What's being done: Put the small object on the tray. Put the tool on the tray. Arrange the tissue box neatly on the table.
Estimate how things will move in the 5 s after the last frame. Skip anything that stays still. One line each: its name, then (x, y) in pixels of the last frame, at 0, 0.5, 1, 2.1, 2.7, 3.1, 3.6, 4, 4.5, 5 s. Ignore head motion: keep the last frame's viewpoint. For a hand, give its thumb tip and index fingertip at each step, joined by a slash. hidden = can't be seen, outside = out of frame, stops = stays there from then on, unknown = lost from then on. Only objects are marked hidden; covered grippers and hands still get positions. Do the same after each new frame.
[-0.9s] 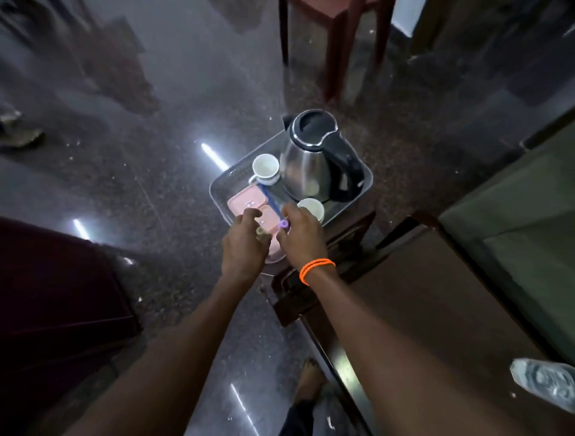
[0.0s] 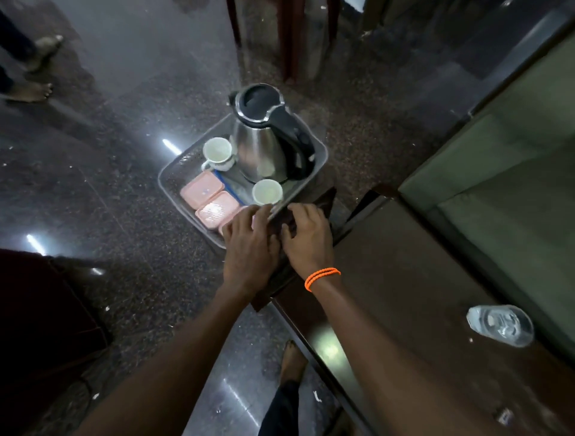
white and yellow stapler: hidden outside outside (270, 222) (212, 205) (216, 204) (216, 200) (223, 195) hidden hidden
blue stapler: hidden outside outside (290, 231) (220, 203) (233, 205) (225, 207) (233, 211) hidden hidden
left hand: (276, 235)/(267, 207) (463, 385)/(473, 373) outside/(497, 412) (282, 234)/(262, 230) (217, 212)/(208, 208) (219, 221)/(203, 203) (210, 213)/(206, 214) (227, 210)/(217, 189) (454, 352)/(449, 345) outside
right hand: (287, 229)/(290, 213) (473, 406)/(475, 386) outside (294, 244)/(293, 227) (229, 205)/(229, 199) (244, 205)/(249, 199) (235, 204)/(232, 205) (255, 206)/(254, 199) (467, 377)/(465, 357) outside

